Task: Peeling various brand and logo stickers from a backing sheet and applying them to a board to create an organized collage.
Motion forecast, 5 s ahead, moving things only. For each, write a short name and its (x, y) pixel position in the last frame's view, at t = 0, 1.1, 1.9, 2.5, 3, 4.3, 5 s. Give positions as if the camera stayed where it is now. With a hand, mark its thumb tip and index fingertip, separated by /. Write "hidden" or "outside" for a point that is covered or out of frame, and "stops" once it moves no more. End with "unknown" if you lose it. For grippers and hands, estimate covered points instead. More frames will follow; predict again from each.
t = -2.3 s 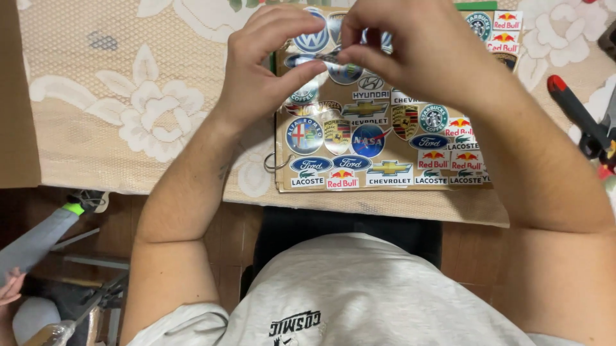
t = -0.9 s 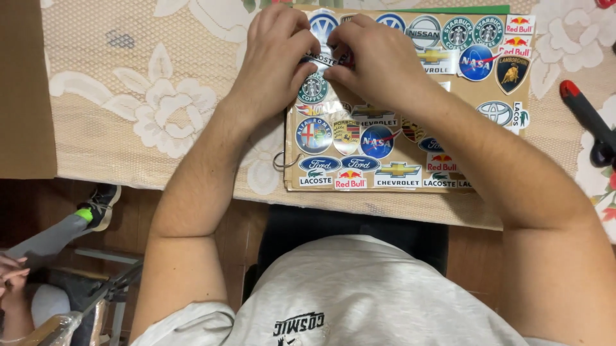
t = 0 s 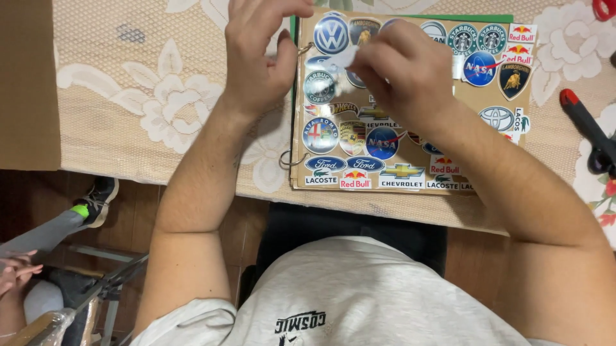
Lacoste sticker: (343, 58) (348, 21) (371, 29) (346, 21) (345, 16) (351, 14) (356, 18)
Hyundai sticker: (387, 92) (387, 92) (387, 92) (369, 87) (353, 86) (381, 86) (382, 91)
left hand: (283, 37)/(308, 16) (368, 86)/(335, 19) (358, 128)/(369, 31) (351, 107)/outside (321, 104)/(344, 8) (318, 104)/(349, 10) (320, 104)/(353, 13)
right hand: (357, 52)/(361, 64) (376, 69)/(382, 55) (389, 87)/(399, 87) (371, 84)/(383, 83) (352, 82)/(363, 75) (384, 83)/(385, 70) (377, 91)/(391, 58)

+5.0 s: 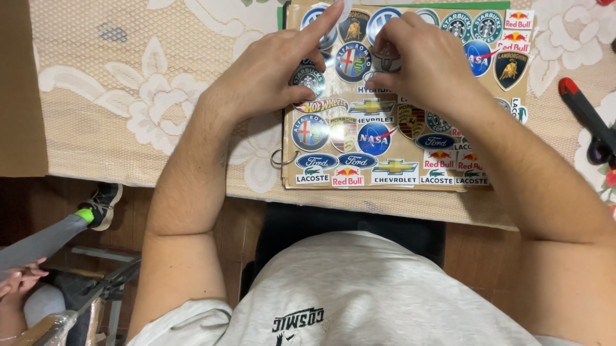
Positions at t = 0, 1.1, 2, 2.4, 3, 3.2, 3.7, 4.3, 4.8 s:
Lacoste sticker: (344, 10) hidden (439, 26) (430, 24) stops
left hand: (311, 101)/(339, 5) (310, 65)/outside (395, 77)/(439, 23) (395, 84)/(428, 19) (393, 85)/(428, 21) (391, 97)/(424, 17) stops
right hand: (370, 84)/(383, 49) (395, 56)/(401, 52) (423, 96)/(435, 69) (420, 93)/(429, 70) (438, 69)/(438, 87) (419, 84)/(425, 86) (416, 71)/(429, 76) (416, 75)/(427, 75) (413, 76)/(428, 76)

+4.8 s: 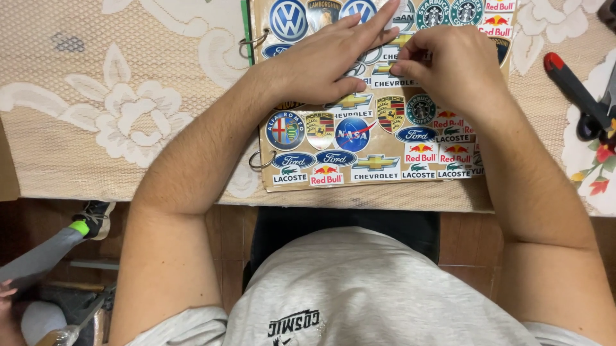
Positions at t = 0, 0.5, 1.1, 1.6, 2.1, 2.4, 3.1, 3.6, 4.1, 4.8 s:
Lacoste sticker: (398, 6) (399, 8) hidden hidden hidden hidden (409, 27) stops
oval Toyota sticker: hidden hidden hidden (473, 99) (473, 99) (473, 99) (474, 102) (449, 71) (442, 75) (442, 76)
left hand: (370, 89)/(394, 2) (371, 91)/(396, 2) (368, 90)/(390, 2) (372, 51)/(396, 8) (368, 90)/outside (376, 102)/(406, 5) (378, 126)/(409, 28) stops
right hand: (390, 65)/(406, 64) (393, 79)/(425, 36) (390, 54)/(416, 21) (531, 38)/(543, 42) (491, 65)/(491, 60) (481, 110)/(483, 86) (479, 97)/(483, 96) (446, 69)/(453, 57) (436, 66)/(439, 58) (437, 73)/(445, 52)

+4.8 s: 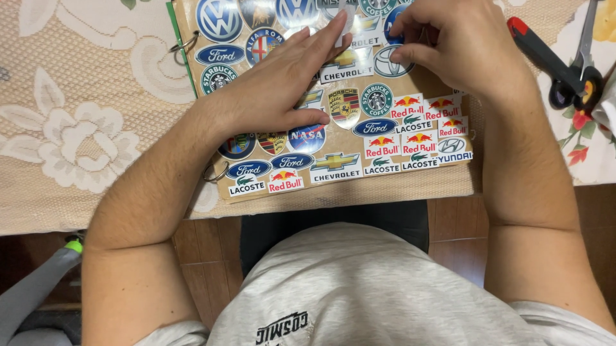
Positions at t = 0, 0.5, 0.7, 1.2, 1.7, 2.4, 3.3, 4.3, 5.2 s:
Lacoste sticker: (346, 16) (348, 15) (348, 16) (399, 11) (404, 21) (403, 19) (405, 21) (406, 21) hidden
round Starbucks sticker: (376, 99) (376, 99) (376, 99) (376, 99) (378, 102) (466, 27) (437, 56) (430, 58) (424, 58)
left hand: (333, 126)/(341, 15) (333, 127)/(344, 16) (332, 125)/(345, 14) (363, 128)/(397, 5) (367, 146)/(399, 20) stops
right hand: (393, 56)/(399, 33) (387, 65)/(413, 29) (413, 37)/(447, 20) (422, 109)/(426, 84) (379, 106)/(393, 87) (481, 12)/(498, 14) (437, 46)/(445, 45) (436, 69)/(467, 28) (438, 21)/(491, 18)

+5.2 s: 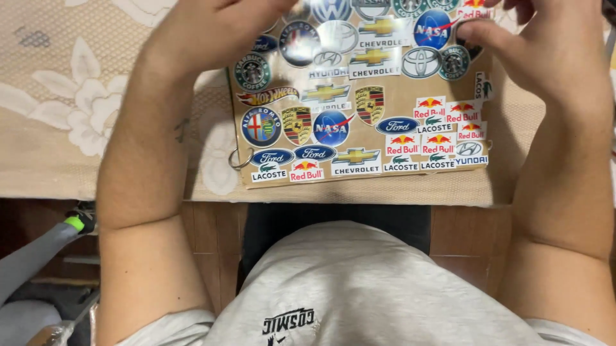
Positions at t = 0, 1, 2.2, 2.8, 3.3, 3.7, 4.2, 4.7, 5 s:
Hot Wheels sticker: (268, 96) (281, 92) (282, 90) (279, 93) (284, 28) (296, 62) (298, 65) stops
right hand: (463, 29)/(516, 29) (290, 105)/(293, 80) (281, 96)/(287, 82) (273, 97)/(284, 92) (285, 45)/(301, 53) (294, 66)/(310, 76) (304, 73)/(321, 58) (296, 77)/(302, 76) (297, 78)/(302, 77)

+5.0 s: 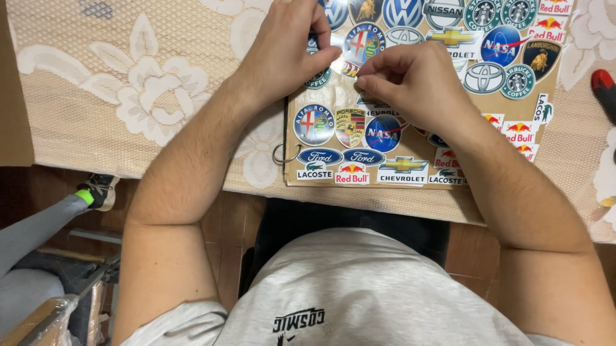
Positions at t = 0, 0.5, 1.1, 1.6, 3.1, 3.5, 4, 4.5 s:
Hot Wheels sticker: (351, 70) (353, 71) (345, 71) (336, 59) hidden hidden (347, 69) (348, 77)
round Alfa Romeo sticker: (314, 124) (314, 124) (314, 124) (314, 124) (309, 112) stops
left hand: (336, 51)/(322, 36) (341, 58)/(323, 39) (339, 58)/(333, 26) (323, 46)/(330, 23) (309, 65)/(332, 22) (311, 65)/(332, 23) (314, 65)/(331, 23) (310, 104)/(356, 68)
right hand: (356, 82)/(361, 81) (395, 50)/(399, 63) (373, 83)/(348, 64) (368, 79)/(342, 65) (317, 100)/(332, 93) (320, 94)/(333, 88) (368, 55)/(398, 40) (369, 42)/(374, 46)

